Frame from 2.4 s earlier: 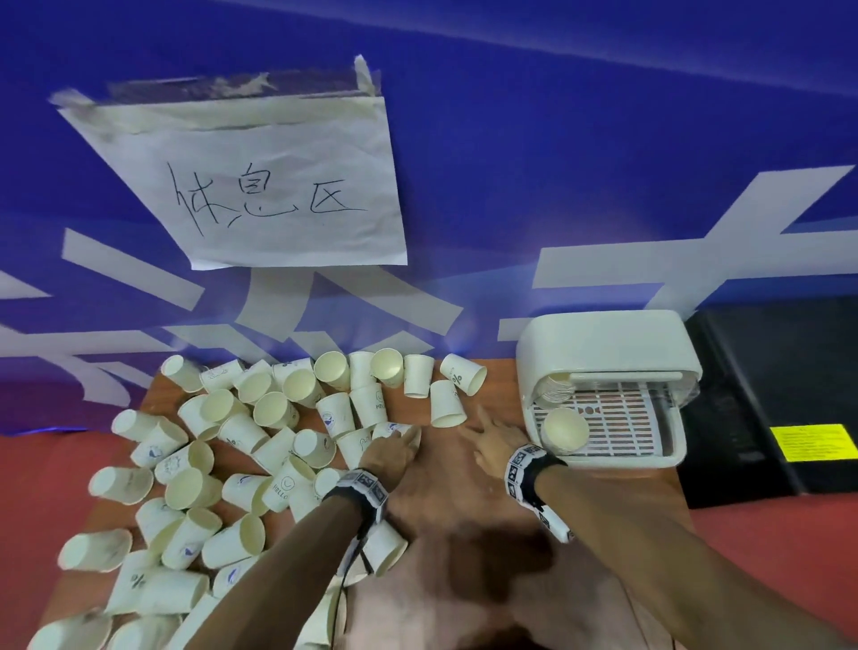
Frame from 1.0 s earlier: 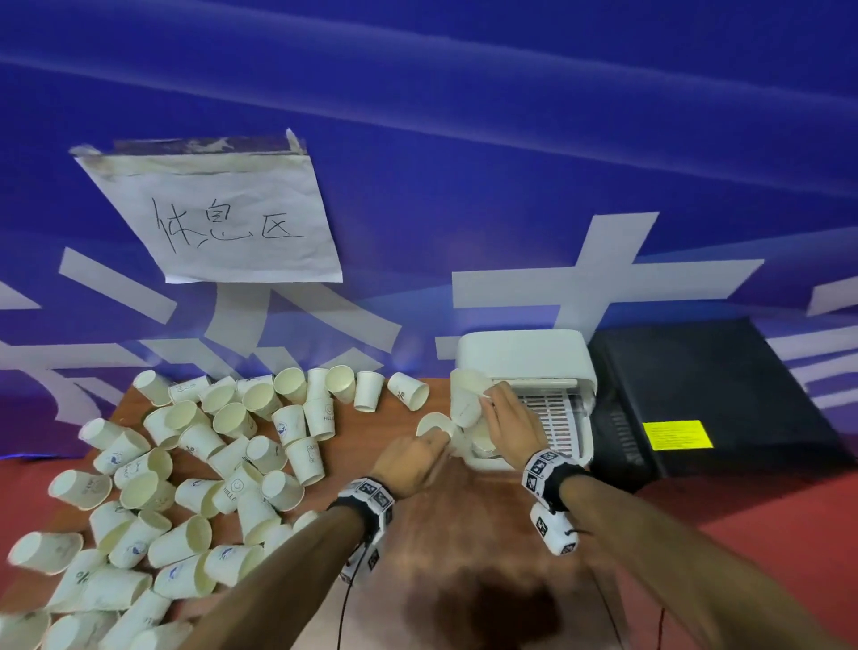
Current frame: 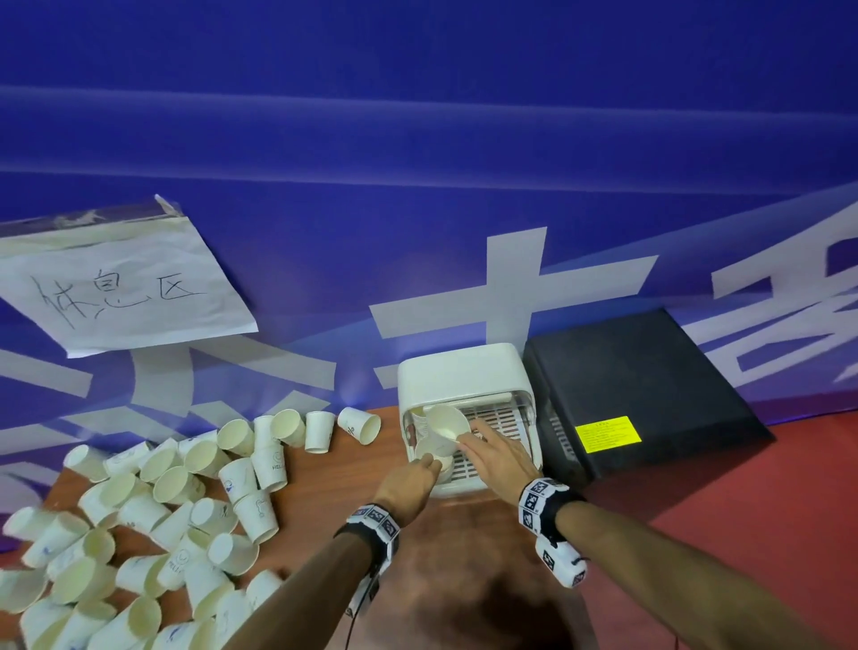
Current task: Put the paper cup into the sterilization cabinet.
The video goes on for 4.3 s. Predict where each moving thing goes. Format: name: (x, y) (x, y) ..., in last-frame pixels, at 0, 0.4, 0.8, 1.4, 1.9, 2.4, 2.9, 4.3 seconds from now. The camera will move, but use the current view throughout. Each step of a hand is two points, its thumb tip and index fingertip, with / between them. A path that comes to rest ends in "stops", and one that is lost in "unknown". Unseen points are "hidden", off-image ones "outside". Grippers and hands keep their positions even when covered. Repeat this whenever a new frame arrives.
white paper cup: (441, 429) (426, 450) (433, 460) (436, 456) (436, 456) (436, 456) (436, 456) hidden
white paper cup: (359, 425) (359, 425) (359, 425) (359, 425) (352, 426) (251, 493) (236, 520) (439, 463)
white paper cup: hidden hidden hidden hidden hidden hidden (271, 564) (447, 430)
left hand: (416, 481)/(432, 470) (398, 496)/(414, 467) (400, 493)/(418, 451) (359, 446)/(371, 429) (343, 446)/(348, 442) (242, 518)/(248, 494) (228, 554)/(227, 543) (420, 489)/(438, 456)
right hand: (463, 448)/(463, 447) (445, 462)/(451, 460) (441, 483)/(441, 449) (441, 469)/(448, 456) (411, 459)/(413, 445) (304, 587)/(320, 575) (306, 581)/(294, 555) (460, 455)/(464, 451)

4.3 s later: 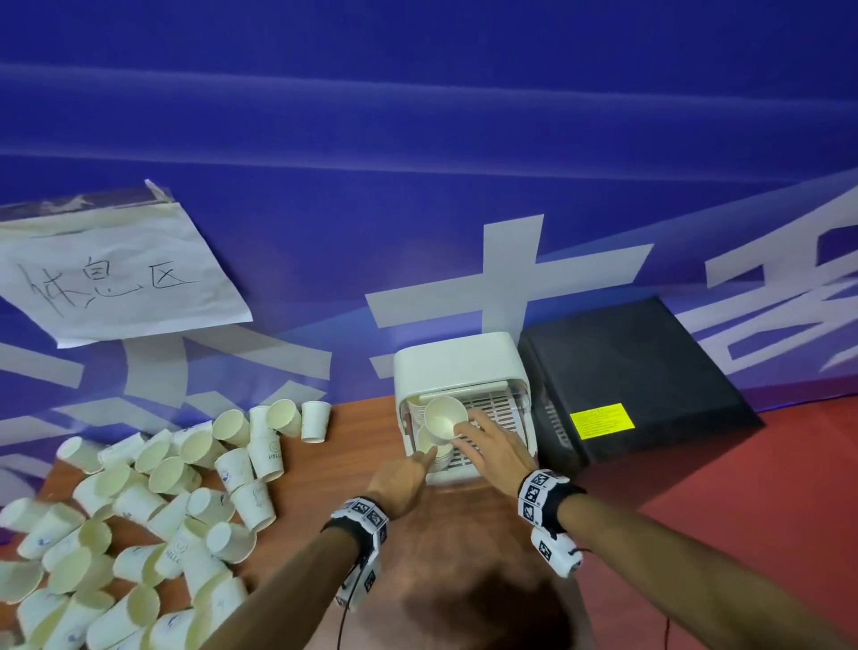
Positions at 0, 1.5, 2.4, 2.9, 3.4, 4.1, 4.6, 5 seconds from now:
white paper cup: (442, 418) (433, 444) (433, 444) (433, 444) (433, 444) hidden hidden hidden
white paper cup: hidden hidden (155, 615) (62, 590) (161, 547) (358, 489) (459, 474) (483, 462)
white paper cup with blue logo: (231, 541) (231, 541) (231, 541) (231, 541) (293, 526) (418, 451) (477, 445) (495, 422)
left hand: (416, 477)/(433, 444) (278, 533)/(282, 516) (220, 585)/(217, 552) (101, 561)/(114, 563) (202, 519)/(209, 529) (366, 458)/(370, 486) (434, 445)/(437, 462) (444, 439)/(443, 461)
right hand: (455, 443)/(459, 439) (358, 503)/(361, 496) (265, 555)/(241, 531) (213, 578)/(207, 553) (271, 548)/(274, 514) (401, 482)/(415, 420) (474, 472)/(468, 420) (501, 445)/(507, 418)

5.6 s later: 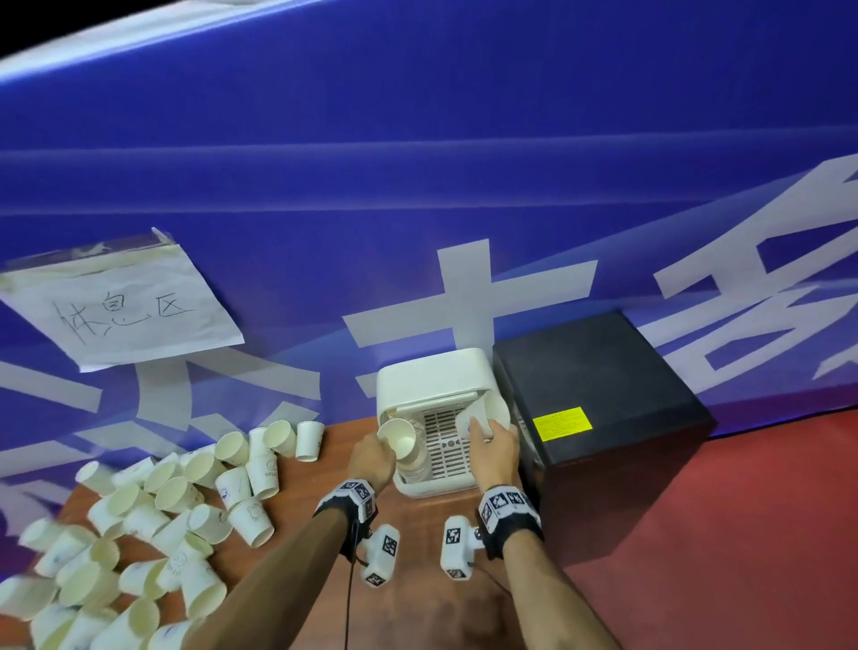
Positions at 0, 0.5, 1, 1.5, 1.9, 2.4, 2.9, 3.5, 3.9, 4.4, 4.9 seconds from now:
white paper cup with blue logo: (480, 415) (461, 409) (404, 433) (408, 451) (398, 451) (405, 448) (405, 448) (405, 448) (405, 448) hidden hidden
white paper cup: (251, 521) (251, 521) (251, 521) (251, 521) (251, 521) (258, 522) (304, 469) (315, 440) (307, 422) (342, 420) (389, 429)
white paper cup: (263, 476) (263, 476) (263, 476) (263, 476) (263, 476) (263, 476) (263, 476) (272, 474) (280, 491) (304, 494) (344, 446)
left hand: (385, 439)/(386, 459) (384, 444)/(389, 463) (387, 456)/(399, 468) (393, 450)/(395, 468) (356, 467)/(352, 478) (262, 519)/(245, 505) (294, 482)/(292, 484) (262, 474)/(261, 462) (262, 481)/(257, 459) (287, 479)/(276, 480) (323, 445)/(314, 449)
right hand: (471, 422)/(476, 431) (455, 424)/(459, 428) (409, 452)/(414, 455) (396, 487)/(416, 466) (396, 445)/(409, 438) (328, 445)/(331, 453) (311, 470)/(311, 434) (317, 454)/(327, 455) (313, 438)/(322, 436) (348, 421)/(365, 428) (394, 445)/(407, 446)

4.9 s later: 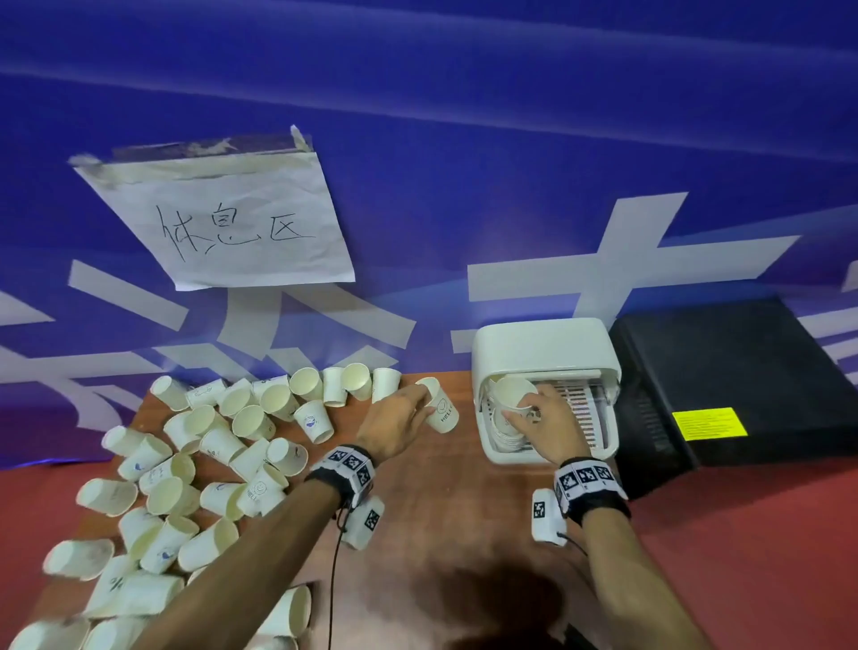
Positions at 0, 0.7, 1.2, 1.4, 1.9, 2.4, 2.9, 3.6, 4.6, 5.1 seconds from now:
white paper cup: (511, 402) (516, 422) hidden hidden hidden hidden hidden hidden hidden hidden
white paper cup: (437, 405) (470, 399) (509, 402) (501, 420) (492, 417) (543, 405) hidden hidden hidden hidden
stack of white paper cups: (507, 432) (507, 432) (507, 432) (507, 432) (506, 427) (551, 409) hidden hidden (535, 397) (535, 397)
white paper cup with blue logo: (287, 457) (287, 457) (287, 457) (287, 457) (287, 457) (287, 457) (287, 457) (287, 457) (289, 456) (307, 464)
left hand: (432, 407)/(422, 410) (485, 409)/(472, 410) (522, 416)/(509, 418) (503, 435)/(503, 438) (491, 436)/(496, 436) (531, 425)/(543, 415) (517, 433)/(538, 387) (509, 434)/(532, 395) (281, 473)/(273, 444) (290, 460)/(282, 451)
right hand: (505, 417)/(518, 420) (510, 472)/(517, 445) (534, 427)/(543, 401) (539, 424)/(546, 401) (513, 423)/(507, 406) (563, 412)/(558, 397) (532, 380)/(534, 379) (544, 397)/(554, 393) (372, 460)/(364, 437) (359, 420)/(343, 386)

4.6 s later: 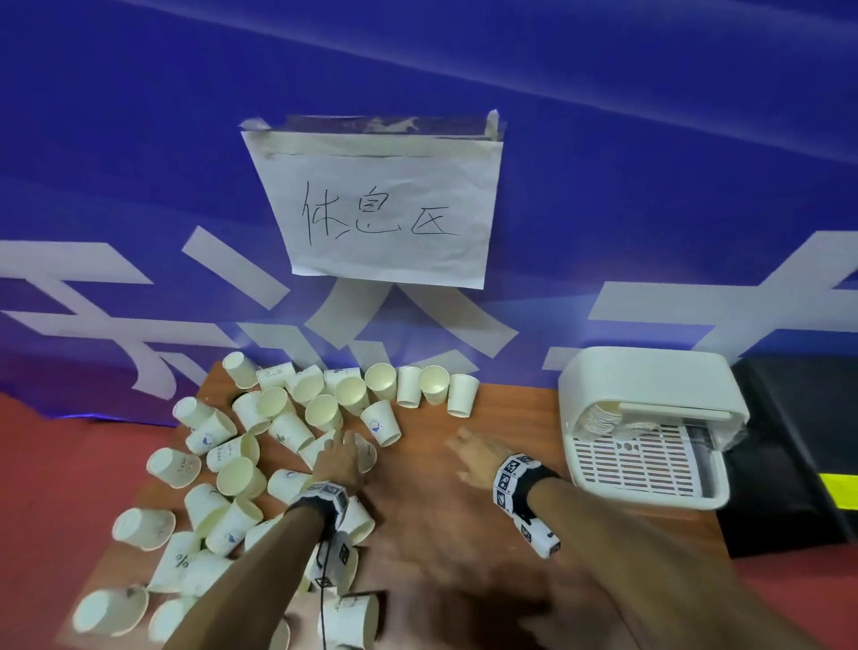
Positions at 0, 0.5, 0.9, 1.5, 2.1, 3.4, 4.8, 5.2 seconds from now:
white paper cup with blue logo: (359, 453) (372, 461) (384, 430) (479, 428) (612, 462) hidden hidden hidden
white paper cup: (434, 383) (434, 383) (432, 394) (503, 389) (673, 446) (613, 453) (609, 462) (609, 462)
left hand: (360, 472)/(352, 440) (367, 460)/(358, 449) (384, 424)/(361, 432) (507, 459)/(483, 409) (625, 490)/(608, 492) (585, 492)/(602, 474) (420, 509)/(419, 485) (355, 514)/(359, 498)
right hand: (460, 473)/(450, 447) (440, 427)/(423, 388) (430, 420)/(429, 411) (510, 423)/(498, 413) (685, 456)/(694, 471) (618, 474)/(618, 479) (522, 490)/(529, 493) (461, 472)/(469, 472)

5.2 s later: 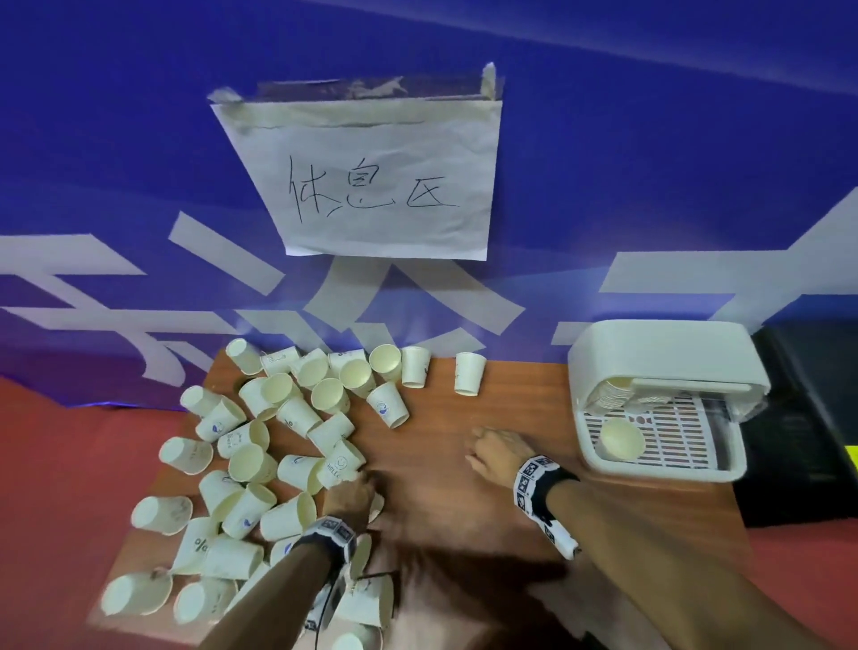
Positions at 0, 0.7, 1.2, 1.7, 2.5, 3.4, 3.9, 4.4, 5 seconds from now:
white paper cup: (369, 505) (391, 462) (424, 451) (529, 449) (625, 435) hidden hidden hidden hidden
white paper cup: (468, 373) (469, 388) (487, 411) (601, 429) (708, 419) (637, 438) (624, 437) stops
left hand: (366, 496)/(370, 480) (372, 453)/(371, 443) (409, 448)/(407, 440) (522, 439)/(506, 450) (621, 426)/(601, 403) (617, 437)/(607, 456) (619, 439)/(623, 409) (614, 450)/(604, 448) (462, 441)/(463, 434)
right hand: (470, 453)/(478, 452) (465, 396)/(460, 374) (489, 414)/(479, 382) (604, 435)/(604, 455) (718, 436)/(713, 438) (646, 460)/(652, 474) (626, 459)/(648, 475) (645, 439)/(642, 441) (495, 418)/(503, 425)

